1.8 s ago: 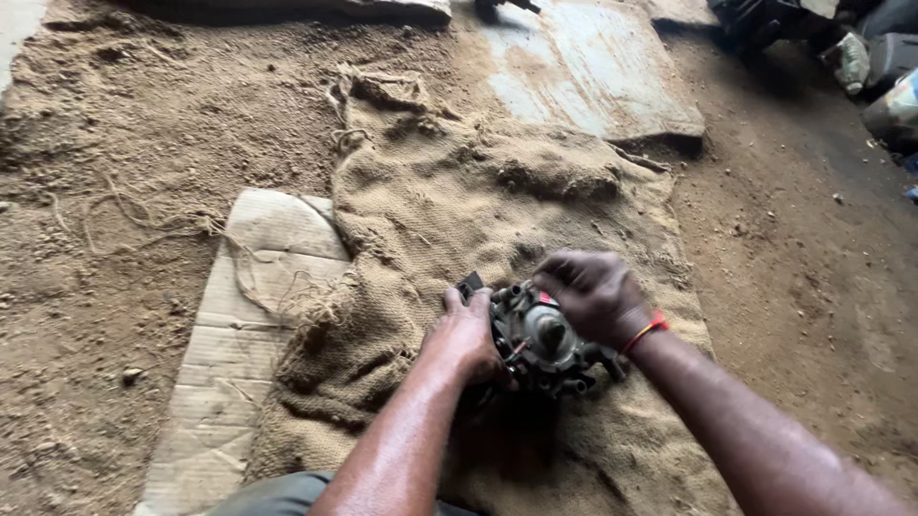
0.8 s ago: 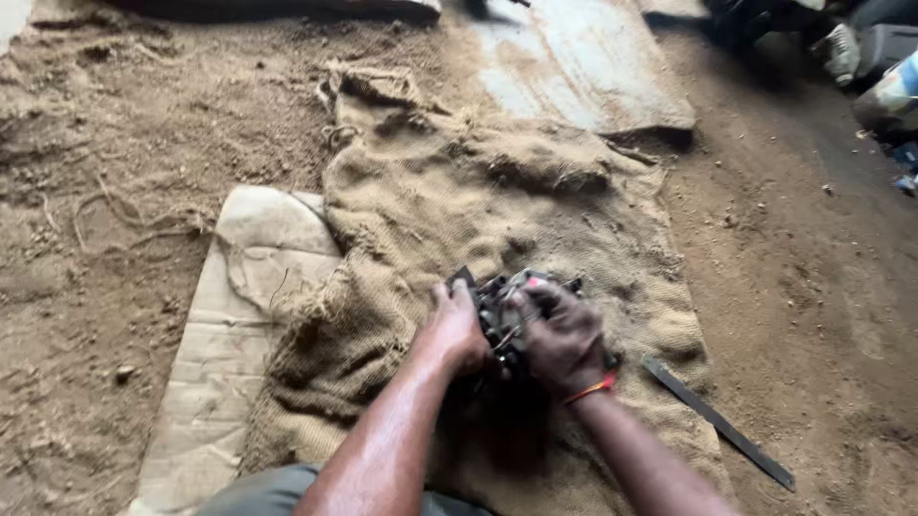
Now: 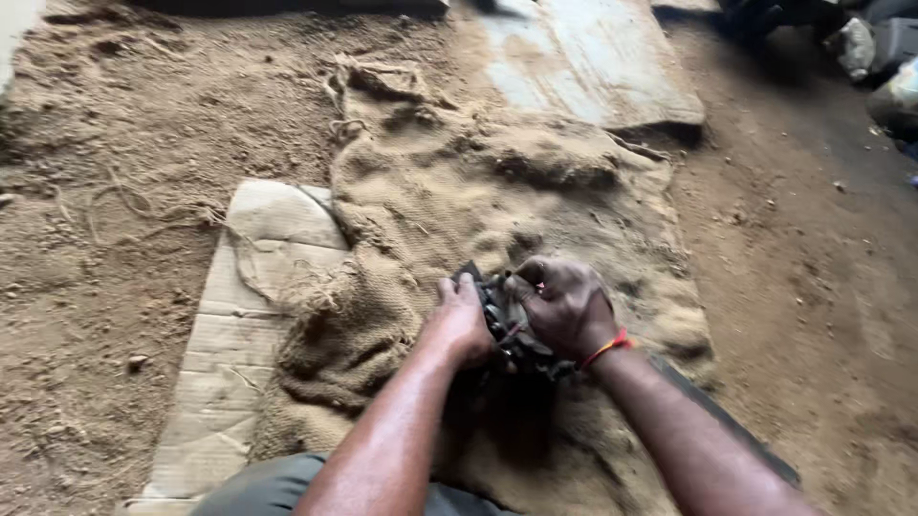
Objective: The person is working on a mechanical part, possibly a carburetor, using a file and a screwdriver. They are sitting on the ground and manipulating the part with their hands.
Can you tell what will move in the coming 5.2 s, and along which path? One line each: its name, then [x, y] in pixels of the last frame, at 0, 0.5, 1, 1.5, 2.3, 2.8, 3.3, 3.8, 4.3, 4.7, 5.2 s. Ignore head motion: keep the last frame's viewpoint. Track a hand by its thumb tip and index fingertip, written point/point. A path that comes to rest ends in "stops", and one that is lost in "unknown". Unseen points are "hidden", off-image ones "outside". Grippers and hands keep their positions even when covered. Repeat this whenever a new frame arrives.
long flat metal blade (file): [729, 423] [729, 423] [729, 423] [729, 423] [729, 423] [729, 423] [699, 397] [741, 326] [595, 427] [619, 187] [521, 181]
small black-handled screwdriver tool: hidden hidden hidden hidden hidden [581, 424] [563, 439] stops
black rag-like scrap: [468, 272] [466, 276] [457, 277] [448, 272] [450, 278] [449, 271] [460, 271] [454, 271] [454, 269] [456, 273] [449, 276]
left hand: [497, 346]/[452, 265] [498, 355]/[452, 268] [504, 366]/[446, 269] [497, 367]/[443, 273] [514, 355]/[448, 265] [497, 370]/[442, 269] stops
right hand: [505, 276]/[511, 276] [494, 282]/[509, 280] [501, 284]/[503, 276] [509, 285]/[508, 278] [498, 278]/[505, 276] [570, 437]/[579, 415] [672, 387]/[684, 364] [751, 300]/[764, 279] [598, 442]/[603, 402] [556, 263]/[569, 244] [503, 240]/[512, 222]

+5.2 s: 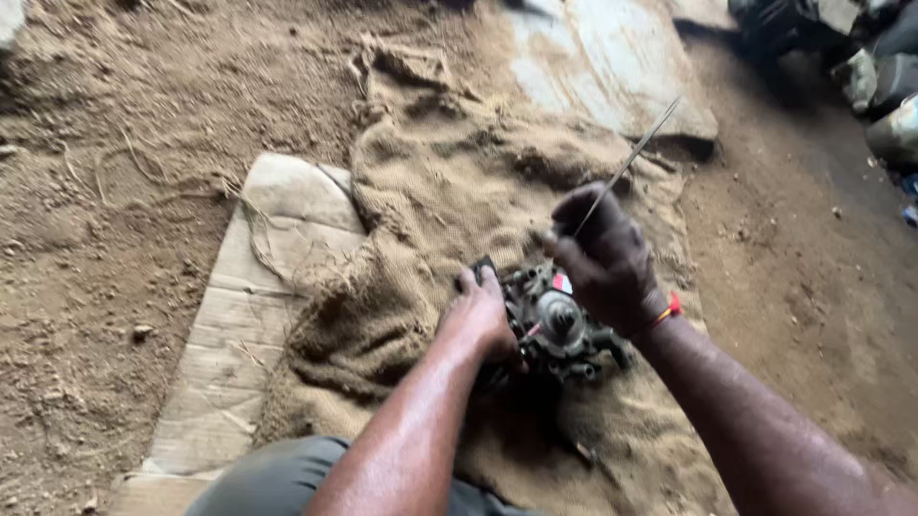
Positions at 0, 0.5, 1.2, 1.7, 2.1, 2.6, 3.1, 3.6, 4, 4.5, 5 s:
long flat metal blade (file): [617, 179] [665, 191] [616, 200] [596, 228] [626, 190] [620, 273] [676, 206] [603, 271] [633, 296] [600, 343] [555, 342]
left hand: [529, 365]/[478, 259] [527, 364]/[478, 260] [521, 357]/[482, 259] [525, 360]/[482, 260] [525, 361]/[482, 262] [528, 360]/[484, 260] [525, 357]/[484, 260] [525, 359]/[484, 264] [526, 359]/[481, 261] [528, 355]/[480, 260] [518, 332]/[485, 258]
right hand: [554, 237]/[566, 220] [563, 253]/[573, 249] [541, 273]/[554, 265] [549, 282]/[556, 266] [553, 276]/[566, 268] [545, 283]/[561, 279] [555, 257]/[570, 258] [533, 279]/[551, 282] [542, 290]/[549, 291] [533, 325]/[538, 294] [545, 306]/[545, 296]

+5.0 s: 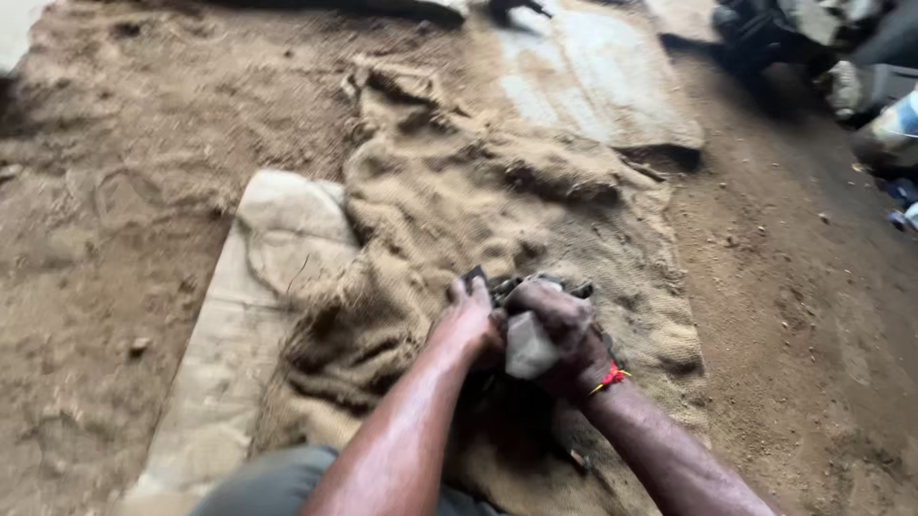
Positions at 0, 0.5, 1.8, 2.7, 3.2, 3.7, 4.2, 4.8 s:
round metal carburetor-like part: [542, 330] [548, 328] [544, 328] [577, 322] [573, 319] [563, 325] [597, 307] [557, 332]
long flat metal blade (file): [528, 344] [705, 218] [712, 274] [663, 336] stops
black rag-like scrap: [473, 277] [478, 271] [471, 274] [528, 263] [570, 256] [557, 263] hidden hidden
left hand: [507, 340]/[474, 268] [515, 361]/[474, 268] [516, 370]/[474, 271] [568, 252]/[536, 288] [574, 231]/[558, 237] [559, 238]/[561, 247] [558, 246]/[551, 243] [507, 301]/[512, 299]
right hand: [530, 314]/[529, 303] [577, 259]/[579, 258] [667, 320]/[665, 323] [620, 343]/[617, 341] [598, 358]/[654, 309] [587, 353]/[628, 312] [655, 330]/[645, 341] [635, 326]/[597, 356]

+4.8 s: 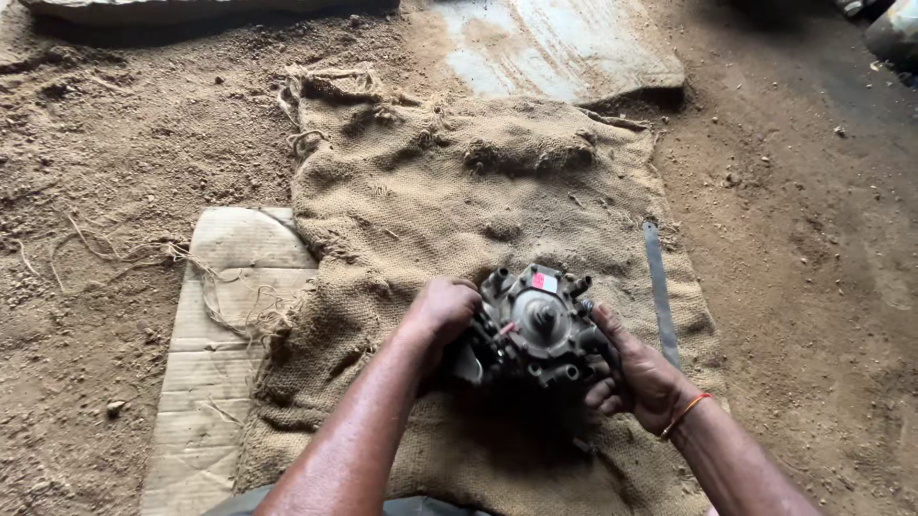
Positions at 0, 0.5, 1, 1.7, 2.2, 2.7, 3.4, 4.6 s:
small black-handled screwdriver tool: [571, 440] [571, 440] [571, 421] [571, 389] [534, 273] hidden hidden [530, 280]
black rag-like scrap: hidden [427, 260] [386, 233] [334, 225] [349, 231] [348, 234] [348, 245] [364, 238]
left hand: [474, 304]/[483, 299] [426, 254]/[426, 236] [372, 209]/[340, 174] [307, 195]/[286, 170] [320, 199]/[298, 173] [320, 197]/[299, 171] [328, 200]/[313, 180] [340, 200]/[323, 176]
right hand: [605, 309]/[578, 345] [610, 348]/[631, 373] [536, 438]/[546, 436] [577, 350]/[573, 348] [513, 269]/[513, 262] [471, 292]/[472, 285] [474, 345]/[468, 337] [520, 277]/[512, 272]

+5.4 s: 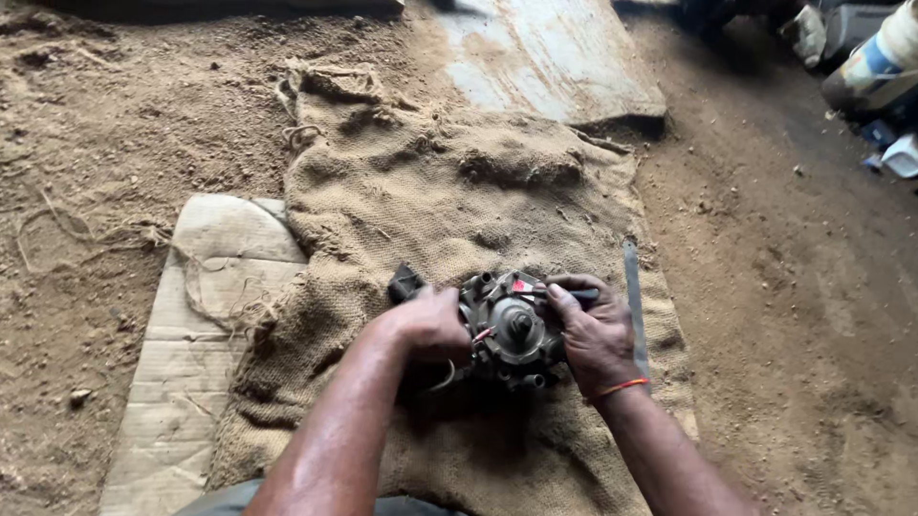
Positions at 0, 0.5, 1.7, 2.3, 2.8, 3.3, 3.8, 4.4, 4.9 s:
small black-handled screwdriver tool: [567, 294] [528, 312] [542, 324] [544, 320] [546, 318] [569, 314] [558, 301] stops
left hand: [464, 353]/[447, 315] [471, 383]/[447, 292] [472, 372]/[452, 291] [468, 365]/[452, 289] [470, 367]/[452, 288] [470, 367]/[449, 288] [472, 366]/[449, 287] [470, 376]/[445, 289] [467, 372]/[445, 291]
right hand: [553, 288]/[550, 282] [520, 306]/[518, 302] [533, 318]/[534, 314] [526, 312]/[530, 313] [537, 318]/[538, 317] [552, 311]/[552, 312] [551, 290]/[554, 291] [544, 291]/[543, 294] [544, 298]/[542, 300]

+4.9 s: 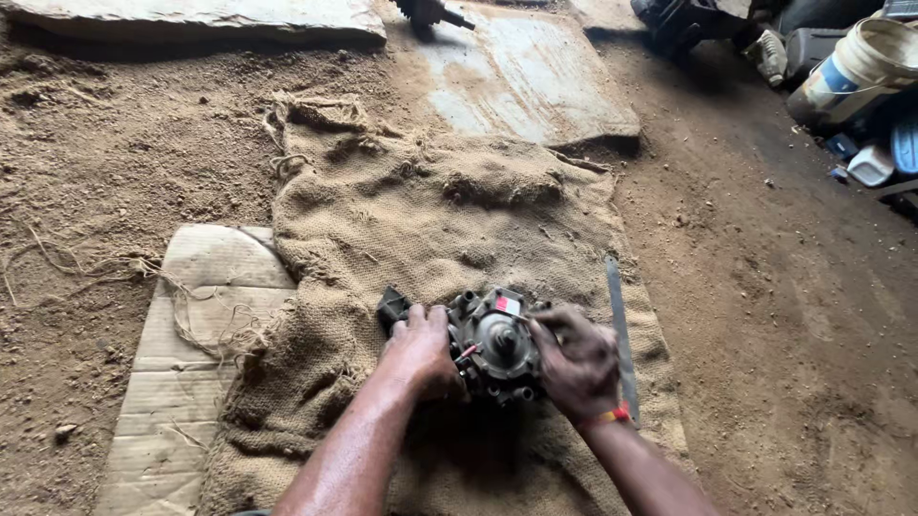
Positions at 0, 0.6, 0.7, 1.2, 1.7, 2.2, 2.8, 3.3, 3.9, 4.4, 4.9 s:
left hand: [461, 395]/[437, 313] [460, 377]/[445, 316] [465, 382]/[444, 316] [468, 401]/[440, 318] [469, 396]/[440, 316] [465, 380]/[445, 314] [467, 372]/[441, 307] [469, 395]/[441, 316] [464, 383]/[443, 316] [465, 369]/[445, 318] [465, 377]/[442, 319]
right hand: [534, 317]/[532, 319] [532, 331]/[528, 317] [549, 329]/[543, 315] [533, 334]/[527, 315] [524, 317]/[520, 300] [520, 330]/[515, 310] [516, 310]/[510, 295] [519, 320]/[514, 307] [507, 316]/[502, 300] [494, 341]/[489, 324] [495, 343]/[495, 332]

